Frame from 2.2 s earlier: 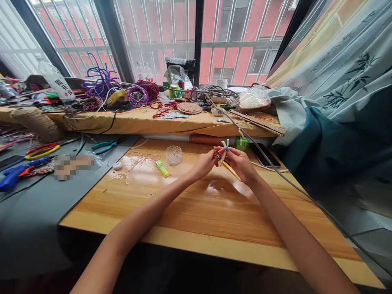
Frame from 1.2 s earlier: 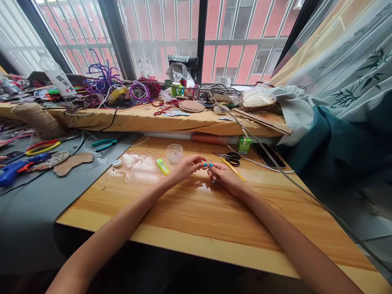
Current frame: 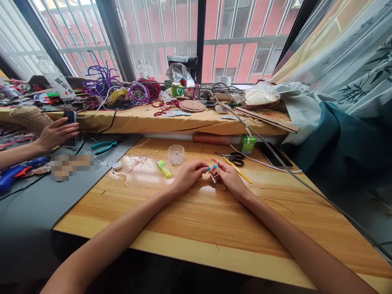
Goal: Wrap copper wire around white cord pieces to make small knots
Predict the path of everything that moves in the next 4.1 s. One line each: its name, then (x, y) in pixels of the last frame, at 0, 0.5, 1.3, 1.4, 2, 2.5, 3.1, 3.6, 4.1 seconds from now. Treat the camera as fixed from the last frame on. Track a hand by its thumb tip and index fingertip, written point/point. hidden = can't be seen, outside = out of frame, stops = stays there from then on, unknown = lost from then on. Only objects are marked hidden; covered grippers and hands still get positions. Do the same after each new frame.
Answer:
white cord bundle: (213, 173) (208, 176) (208, 174) (208, 173) (207, 171) (200, 179) (207, 167) (213, 162) (220, 157)
thin copper wire: hidden hidden hidden hidden hidden (204, 155) (210, 158) (210, 155) (213, 153)
left hand: (209, 169)/(211, 169) (208, 167)/(208, 170) (207, 167)/(206, 168) (208, 168)/(207, 169) (205, 164)/(205, 169) (206, 154)/(206, 153) (209, 162)/(211, 158) (207, 158)/(208, 154) (206, 151)/(207, 150)
right hand: (212, 166)/(209, 158) (207, 173)/(208, 181) (207, 172)/(206, 179) (207, 172)/(207, 179) (209, 173)/(206, 178) (205, 181)/(205, 185) (210, 170)/(208, 176) (213, 162)/(210, 169) (220, 160)/(214, 163)

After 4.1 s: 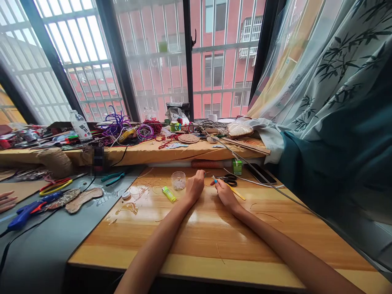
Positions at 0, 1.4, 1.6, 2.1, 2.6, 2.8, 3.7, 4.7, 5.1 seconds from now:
white cord bundle: (214, 179) (209, 185) (208, 184) (207, 183) (209, 183) (210, 183) (212, 186) (214, 184) (209, 193)
thin copper wire: (209, 176) (219, 205) (219, 205) (215, 202) (216, 200) (215, 203) (210, 189) (213, 188) (208, 190)
left hand: (203, 176)/(204, 174) (210, 183)/(210, 178) (210, 182)/(209, 182) (210, 181)/(208, 183) (210, 182)/(208, 186) (212, 184)/(209, 186) (209, 188)/(208, 193) (212, 192)/(213, 196) (204, 190)/(206, 193)
right hand: (215, 182)/(211, 185) (210, 183)/(210, 190) (211, 183)/(210, 188) (210, 186)/(210, 193) (210, 182)/(211, 193) (212, 180)/(212, 193) (213, 182)/(217, 192) (216, 179)/(221, 189) (210, 190)/(215, 199)

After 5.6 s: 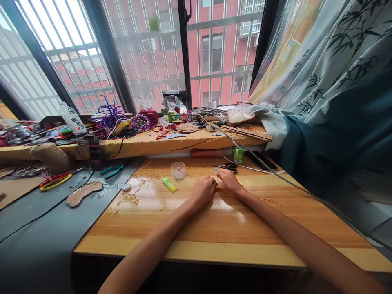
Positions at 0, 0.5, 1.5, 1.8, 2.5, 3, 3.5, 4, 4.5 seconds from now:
white cord bundle: (216, 172) (209, 182) (216, 169) (209, 181) (214, 175) (210, 180) (214, 175) (212, 176) (208, 181)
thin copper wire: (216, 178) (209, 180) (215, 178) (207, 178) (213, 178) (208, 178) (213, 177) (212, 179) (206, 179)
left hand: (216, 183)/(214, 186) (205, 179)/(206, 181) (209, 183)/(211, 184) (203, 177)/(203, 179) (211, 179)/(213, 183) (207, 175)/(208, 179) (213, 178)/(215, 180) (211, 181)/(213, 183) (202, 178)/(204, 181)
right hand: (216, 169)/(219, 178) (210, 179)/(215, 187) (219, 166)/(219, 175) (212, 175)/(218, 184) (214, 171)/(220, 178) (210, 178)/(218, 184) (213, 171)/(216, 180) (212, 171)/(218, 180) (209, 178)/(215, 186)

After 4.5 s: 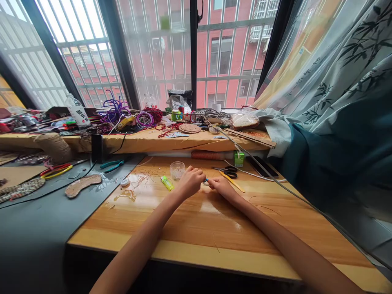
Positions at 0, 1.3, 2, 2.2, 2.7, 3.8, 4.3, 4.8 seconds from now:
left hand: (201, 179)/(203, 183) (210, 186)/(211, 188) (201, 186)/(204, 188) (202, 183)/(206, 185) (208, 178)/(210, 181) (208, 178)/(208, 181) stops
right hand: (208, 180)/(214, 189) (210, 176)/(214, 187) (207, 185)/(207, 191) (208, 181)/(208, 188) (211, 174)/(211, 182) (210, 177)/(210, 184) (210, 177)/(206, 182) (212, 179)/(205, 171)

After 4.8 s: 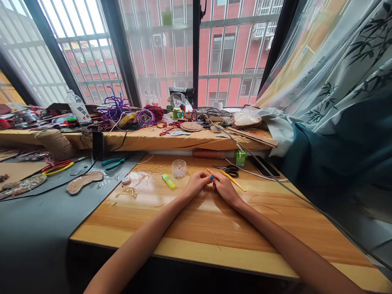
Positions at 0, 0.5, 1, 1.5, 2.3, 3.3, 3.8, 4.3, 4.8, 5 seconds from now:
left hand: (210, 178)/(210, 182) (211, 179)/(210, 180) (212, 177)/(212, 177) (211, 176)/(207, 172) (214, 176)/(212, 182) (209, 179)/(210, 178) (210, 177)/(212, 175) stops

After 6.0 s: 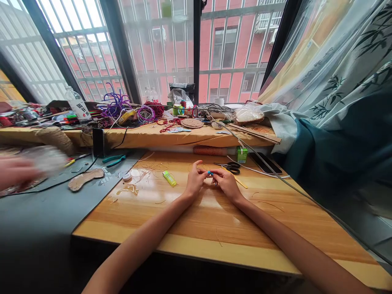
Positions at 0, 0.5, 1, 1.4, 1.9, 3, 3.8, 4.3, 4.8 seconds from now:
left hand: (209, 173)/(204, 162) (211, 174)/(211, 173) (213, 174)/(213, 174) (214, 174)/(216, 173) (213, 174)/(216, 172) (212, 176)/(214, 176) (210, 175)/(214, 176) (210, 175)/(214, 175) (212, 173)/(216, 170)

